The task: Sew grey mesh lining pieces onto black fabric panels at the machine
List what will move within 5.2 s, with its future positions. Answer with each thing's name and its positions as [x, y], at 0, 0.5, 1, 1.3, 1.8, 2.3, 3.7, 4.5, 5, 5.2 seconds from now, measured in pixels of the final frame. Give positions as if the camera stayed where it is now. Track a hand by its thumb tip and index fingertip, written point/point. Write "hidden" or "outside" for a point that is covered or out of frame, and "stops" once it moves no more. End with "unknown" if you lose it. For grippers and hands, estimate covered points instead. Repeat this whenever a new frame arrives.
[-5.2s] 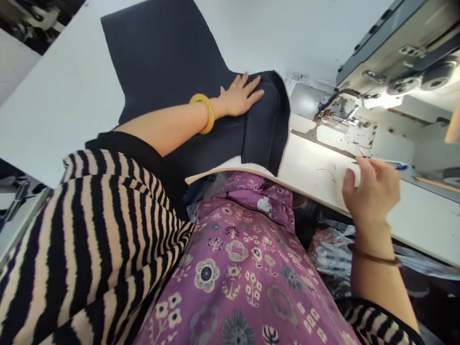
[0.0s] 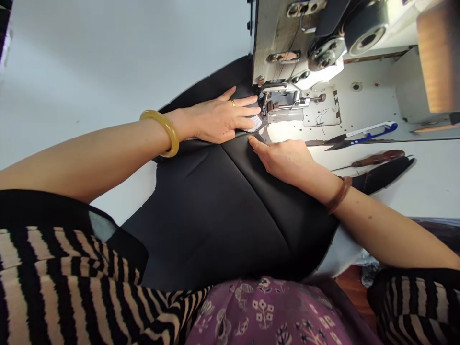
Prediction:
black fabric panel: [219, 206] [221, 207] [222, 209] [221, 208] [235, 208] [231, 205] [231, 205] [232, 210] [229, 210] [228, 212]
grey mesh lining piece: [254, 123] [254, 123] [254, 123] [256, 122] [260, 118] [264, 115] [264, 115] [198, 131] [202, 109] [202, 109]
right hand: [264, 152]/[252, 137] [264, 151]/[252, 138] [262, 150]/[256, 137] [263, 150]/[258, 138] [268, 144]/[264, 134] [266, 141]/[260, 133] [269, 136]/[265, 130] [269, 137]/[265, 129] [274, 121]/[259, 115] [276, 121]/[256, 118]

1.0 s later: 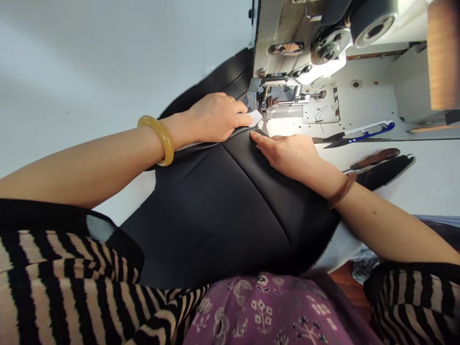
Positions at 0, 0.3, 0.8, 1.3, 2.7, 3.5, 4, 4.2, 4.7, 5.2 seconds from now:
black fabric panel: [219, 206] [219, 205] [233, 205] [228, 202] [229, 202] [230, 207] [227, 207] [226, 209] [222, 202] [223, 197]
grey mesh lining piece: [254, 118] [255, 117] [260, 113] [264, 111] [264, 110] [196, 126] [200, 102] [200, 102] [200, 102] [196, 92]
left hand: [236, 124]/[249, 127] [235, 121]/[251, 127] [243, 128]/[259, 122] [236, 124]/[259, 117] [243, 121]/[257, 119] [251, 122]/[254, 127] [238, 125]/[246, 113] [240, 129]/[243, 115] [234, 140]/[237, 129] [236, 125]/[236, 120]
right hand: [261, 147]/[255, 134] [261, 147]/[257, 134] [267, 141]/[262, 131] [265, 138]/[259, 130] [268, 132]/[263, 126] [268, 134]/[264, 125] [273, 117]/[258, 111] [275, 117]/[255, 114] [265, 121]/[254, 115] [263, 121]/[255, 119]

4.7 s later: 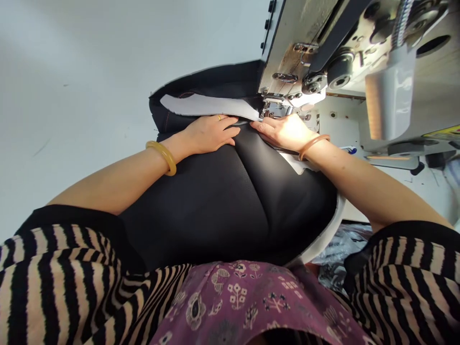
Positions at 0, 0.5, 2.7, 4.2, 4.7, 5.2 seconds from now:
black fabric panel: [212, 196] [214, 191] [214, 192] [223, 188] [225, 188] [221, 190]
grey mesh lining piece: [210, 105] [211, 93] [201, 97] [221, 96] [220, 105] [214, 110]
left hand: [232, 141]/[236, 133] [236, 128]/[236, 124] [244, 112]/[251, 118] [250, 125]/[247, 129] [254, 124]/[252, 129] [252, 125]/[252, 129]
right hand: [261, 129]/[252, 122] [260, 129]/[253, 126] [271, 141]/[257, 128] [277, 133]/[268, 137] unknown

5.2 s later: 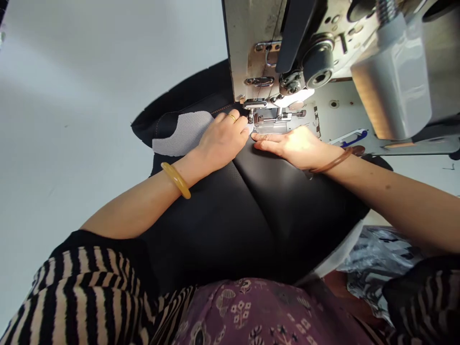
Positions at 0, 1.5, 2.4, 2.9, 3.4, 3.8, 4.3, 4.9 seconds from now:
black fabric panel: [219, 206] [201, 203] [171, 146] [170, 139] [179, 137] [178, 143] [178, 139] [175, 121]
grey mesh lining piece: [188, 131] [204, 141] [212, 141] [214, 172] [245, 150] [246, 149] [245, 148] [245, 140]
left hand: [240, 133]/[244, 136] [239, 140]/[249, 133] [245, 139]/[248, 138] [241, 140]/[245, 140] [237, 158]/[241, 160] [226, 161]/[248, 151] [229, 158]/[248, 154] [229, 143]/[249, 141]
right hand: [270, 147]/[255, 146] [273, 153]/[253, 145] [260, 164]/[249, 156] [258, 171]/[244, 161] [261, 179]/[252, 179] [261, 179]/[257, 181] [259, 177]/[258, 181] [257, 162]/[248, 163]

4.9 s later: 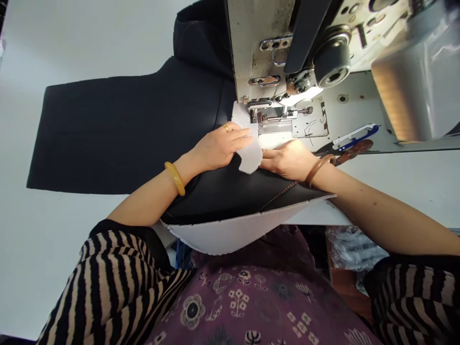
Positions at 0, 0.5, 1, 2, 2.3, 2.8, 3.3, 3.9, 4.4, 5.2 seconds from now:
black fabric panel: [176, 125] [172, 120] [177, 117] [176, 104] [177, 96] [169, 97] [171, 84] [180, 75] [181, 70] [180, 67]
grey mesh lining piece: [248, 140] [245, 131] [244, 135] [244, 121] [243, 116] [241, 113] [242, 110] [250, 125] [252, 127] [247, 121]
left hand: [232, 144]/[253, 141] [239, 151]/[250, 149] [234, 148]/[251, 146] [245, 139]/[243, 142] [246, 135]/[243, 136] [238, 132]/[247, 131] [247, 131]/[243, 138] [242, 126]/[243, 130] [244, 127]/[240, 133] [240, 129]/[251, 125]
right hand: [261, 162]/[252, 164] [268, 170]/[260, 163] [275, 167]/[261, 163] [274, 146]/[265, 141] [273, 141]/[266, 136] [265, 156]/[257, 141] [253, 161]/[252, 138] [254, 169]/[249, 148] [246, 169]/[244, 141] [245, 169]/[241, 142]

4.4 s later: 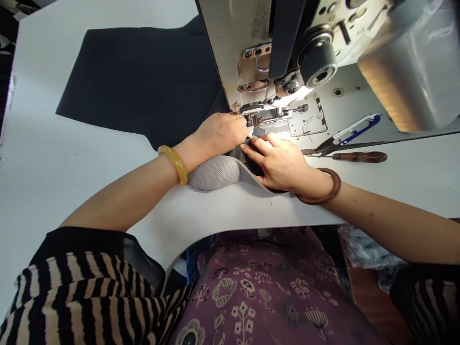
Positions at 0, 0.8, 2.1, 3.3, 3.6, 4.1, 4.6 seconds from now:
black fabric panel: [172, 84] [172, 81] [194, 63] [181, 55] [187, 60] [189, 70] [193, 58]
left hand: [240, 131]/[237, 138] [236, 134]/[247, 128] [241, 128]/[239, 136] [233, 94]/[236, 84] [238, 116]/[241, 121] [242, 128]/[243, 134] [243, 130]/[241, 141]
right hand: [246, 173]/[242, 145] [245, 173]/[239, 147] [241, 164]/[241, 152] [244, 171]/[239, 150] [243, 170]/[237, 151] [239, 171]/[236, 150] [236, 171]/[239, 158]

